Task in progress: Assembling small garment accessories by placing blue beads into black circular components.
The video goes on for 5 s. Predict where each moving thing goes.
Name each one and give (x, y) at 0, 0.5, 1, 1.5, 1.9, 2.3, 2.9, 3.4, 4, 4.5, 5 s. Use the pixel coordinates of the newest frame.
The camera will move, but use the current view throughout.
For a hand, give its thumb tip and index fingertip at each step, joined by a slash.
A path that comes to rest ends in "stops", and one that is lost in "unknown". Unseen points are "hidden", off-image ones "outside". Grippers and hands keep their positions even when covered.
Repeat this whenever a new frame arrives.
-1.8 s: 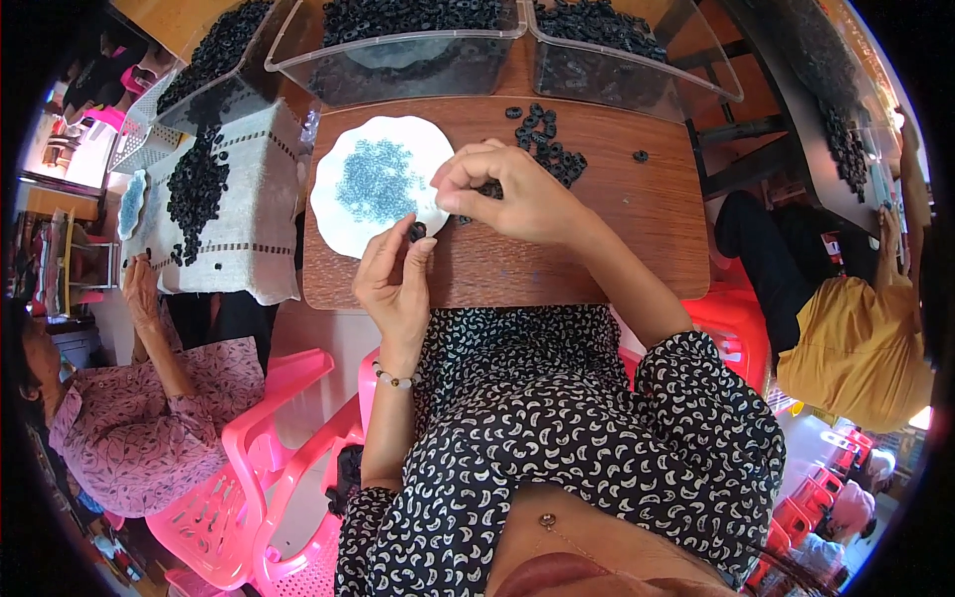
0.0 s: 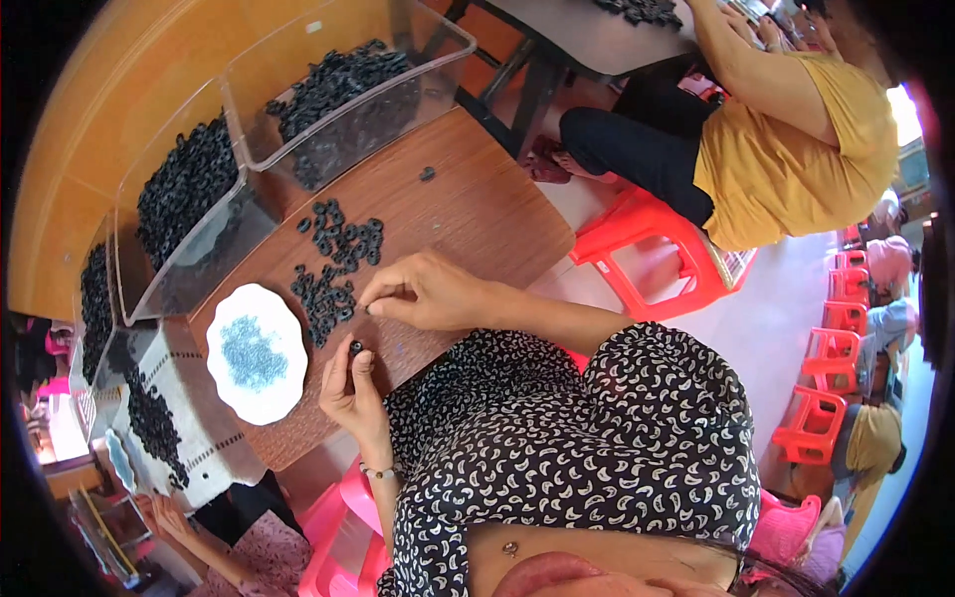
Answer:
black oval ring component: (357, 346) (371, 336) (376, 339) (393, 345) (390, 336) (391, 332) (391, 324) (392, 319) (377, 323) (376, 326) hidden
left hand: (366, 349)/(354, 335) (384, 340)/(361, 320) (386, 344)/(369, 325) (397, 351)/(388, 332) (394, 344)/(385, 326) (387, 348)/(386, 350) (397, 338)/(391, 339) (399, 331)/(391, 314) (394, 330)/(367, 311) (393, 330)/(366, 312) (381, 323)/(382, 312)
right hand: (380, 308)/(376, 301) (384, 320)/(378, 318) (390, 329)/(389, 325) (401, 338)/(410, 332) (404, 328)/(392, 317) (399, 305)/(394, 299) (400, 296)/(398, 300) (392, 295)/(395, 296) (381, 300)/(388, 316) (379, 315)/(389, 320) (308, 72)/(316, 46)

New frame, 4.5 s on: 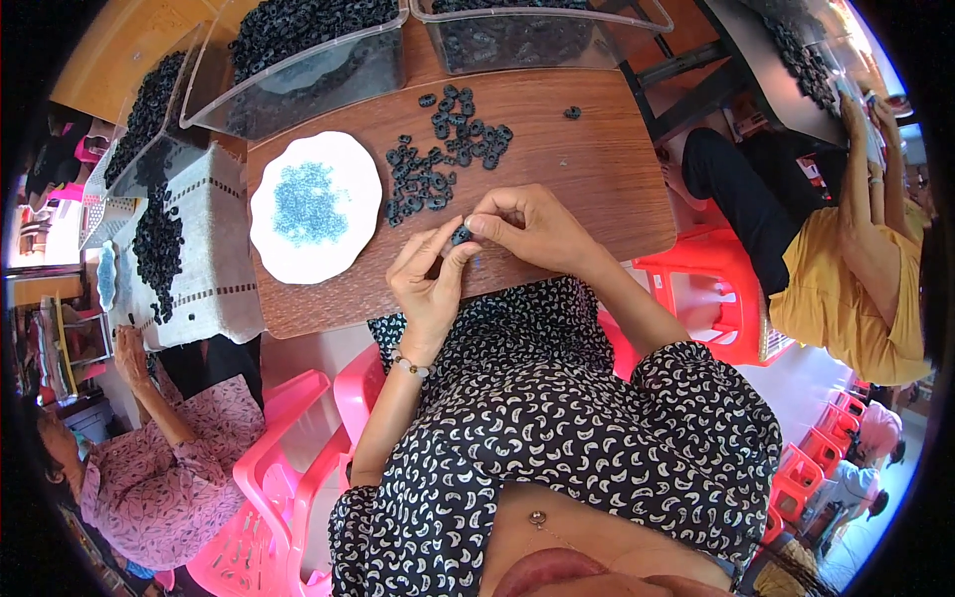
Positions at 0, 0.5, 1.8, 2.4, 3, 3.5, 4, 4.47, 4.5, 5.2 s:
black oval ring component: hidden hidden (471, 158) (471, 185) (465, 262) (405, 248) (408, 253) (411, 252) (411, 252) hidden
left hand: (476, 245)/(457, 215) (467, 233)/(470, 223) (459, 239)/(460, 228) (444, 237)/(446, 222) (471, 270)/(459, 249) (402, 252)/(410, 238) (409, 259)/(408, 245) (413, 259)/(409, 245) (413, 259)/(410, 245) (328, 209)/(332, 202)
right hand: (472, 224)/(475, 234) outside (476, 167)/(468, 152) (473, 169)/(461, 185) (456, 248)/(454, 239) (405, 192)/(407, 188) (363, 186)/(357, 182) (365, 190)/(367, 185) (365, 189)/(369, 185) (347, 194)/(357, 189)

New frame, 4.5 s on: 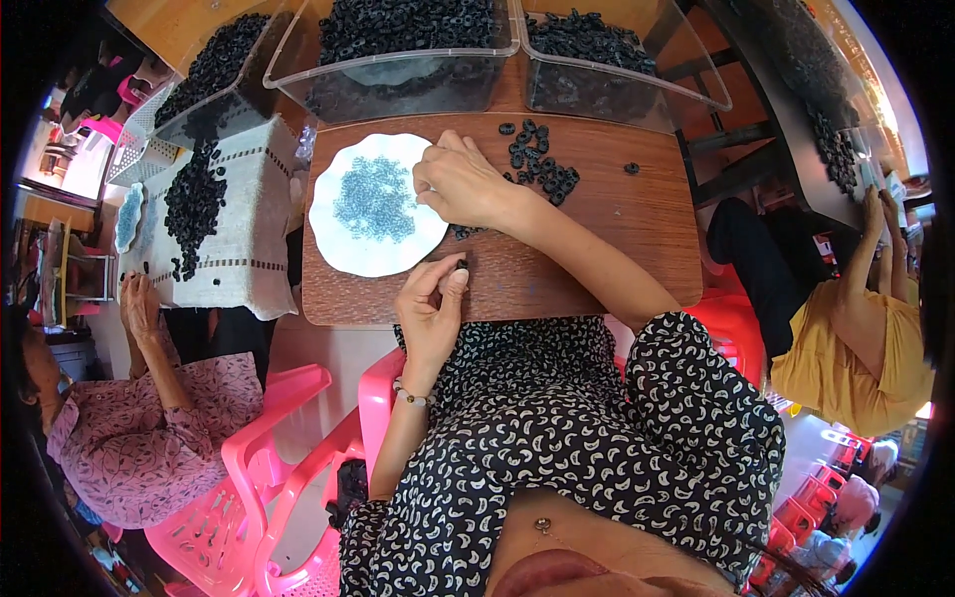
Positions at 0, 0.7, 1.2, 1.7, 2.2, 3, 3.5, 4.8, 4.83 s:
black oval ring component: (461, 264) hidden hidden hidden (503, 241) (506, 262) (523, 259) (495, 263) (496, 264)
left hand: (463, 271)/(460, 257) (397, 206)/(399, 201) (393, 196)/(409, 213) (403, 205)/(415, 212) (500, 240)/(507, 223) (504, 268)/(506, 248) (535, 276)/(524, 245) (508, 275)/(496, 249) (508, 276)/(497, 249)
right hand: (426, 197)/(430, 194) (421, 197)/(428, 194) (421, 198)/(422, 185) (424, 203)/(424, 192) (530, 225)/(531, 220) (532, 236)/(533, 228) (548, 245)/(552, 234) (514, 218)/(514, 204) (514, 218)/(514, 204)

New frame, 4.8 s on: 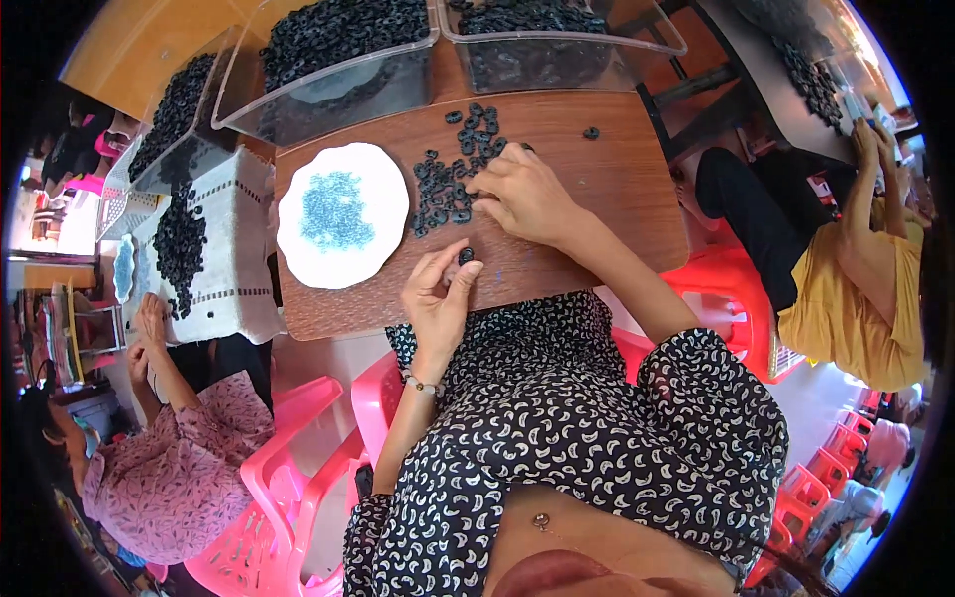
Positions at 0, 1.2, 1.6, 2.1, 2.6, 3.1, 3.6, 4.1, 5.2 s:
black oval ring component: (466, 255) (463, 251) (464, 254) (461, 256) (466, 261) (471, 266) (470, 262) (486, 264) (485, 255)
small black insert: hidden (477, 208) (470, 244) (469, 247) hidden hidden hidden hidden hidden
left hand: (480, 265)/(465, 240) (477, 263)/(465, 238) (479, 265)/(463, 238) (470, 267)/(459, 241) (468, 270)/(465, 245) (472, 274)/(470, 252) (475, 272)/(470, 249) (488, 275)/(486, 248) (491, 271)/(482, 244)
right hand: (480, 205)/(477, 191) (486, 206)/(484, 203) (481, 242)/(479, 238) (481, 245)/(476, 239) (482, 255)/(480, 245) (485, 262)/(493, 258) (481, 257)/(480, 251) (502, 243)/(476, 272) (500, 229)/(483, 264)

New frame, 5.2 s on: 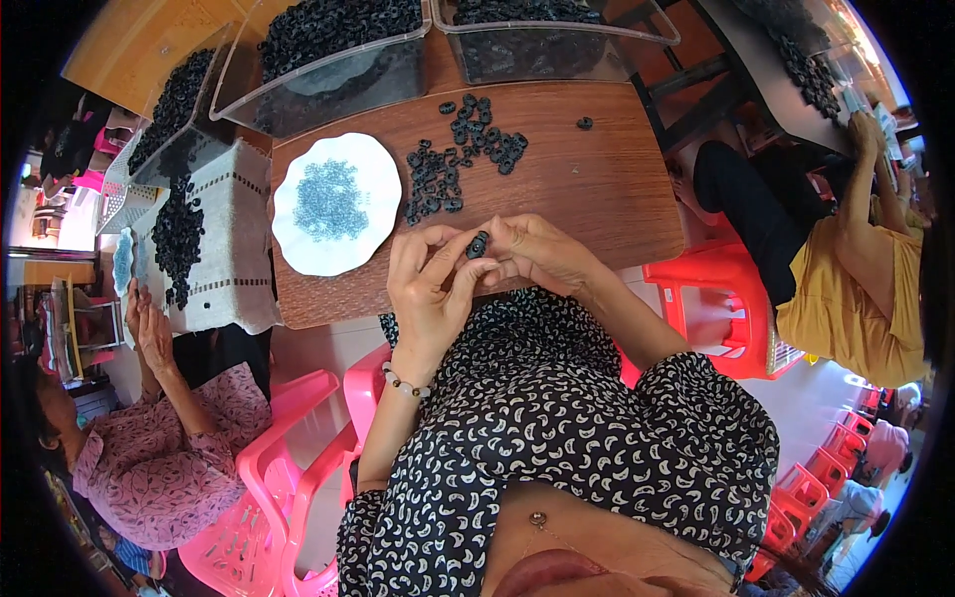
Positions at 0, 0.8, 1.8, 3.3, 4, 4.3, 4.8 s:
black oval ring component: hidden hidden (459, 223) (390, 251) (438, 259) (452, 265) (446, 255)
left hand: (484, 261)/(474, 233) (453, 239)/(455, 236) (454, 241)/(455, 228) (395, 256)/(390, 232) (446, 267)/(438, 243) (459, 271)/(453, 246) (452, 262)/(449, 239)
right hand: (493, 219)/(476, 254) outside (476, 227)/(471, 213) (405, 222)/(407, 216) (450, 264)/(451, 244) (468, 261)/(468, 240) (504, 188)/(503, 181)

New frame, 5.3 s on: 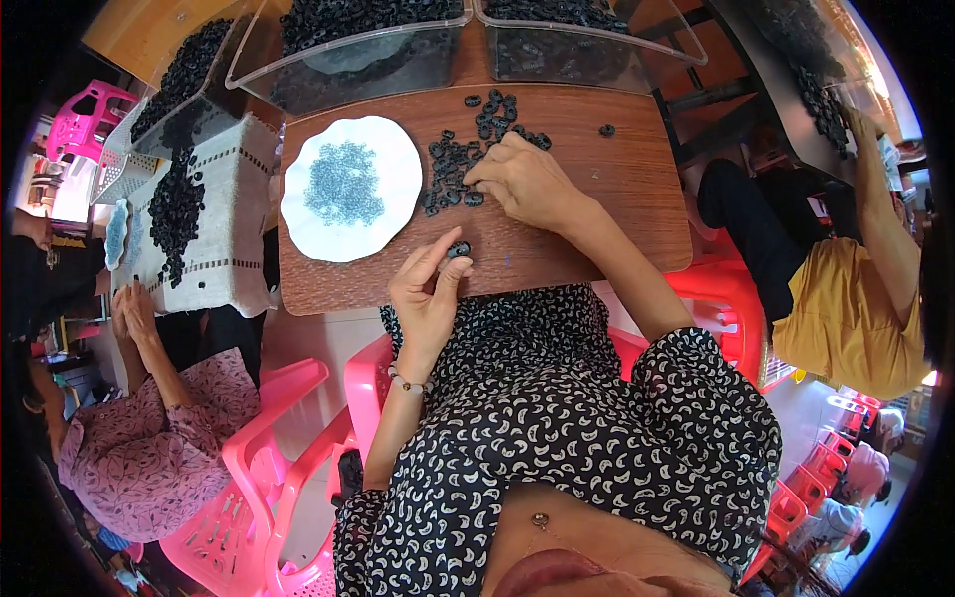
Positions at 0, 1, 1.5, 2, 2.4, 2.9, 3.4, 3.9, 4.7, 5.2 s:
black oval ring component: (458, 249) (463, 246) (463, 249) (464, 253) (469, 256) (473, 261) (480, 266) (481, 260) (481, 250) (498, 257)
small black insert: (472, 187) (478, 242) (480, 242) (480, 249) (482, 251) hidden hidden hidden hidden hidden
left hand: (463, 257)/(457, 228) (470, 255)/(463, 229) (470, 262)/(463, 234) (453, 261)/(473, 236) (482, 267)/(469, 238) (483, 270)/(477, 243) (486, 271)/(485, 249) (488, 265)/(485, 245) (489, 258)/(484, 234) (502, 267)/(495, 239)
right hand: (484, 188)/(478, 185) (490, 245)/(482, 233) (494, 246)/(489, 235) (494, 253)/(484, 241) (494, 255)/(489, 246) (495, 257)/(492, 253) (500, 264)/(507, 265) (501, 262)/(507, 264) (503, 249)/(499, 242) (516, 251)/(491, 253)

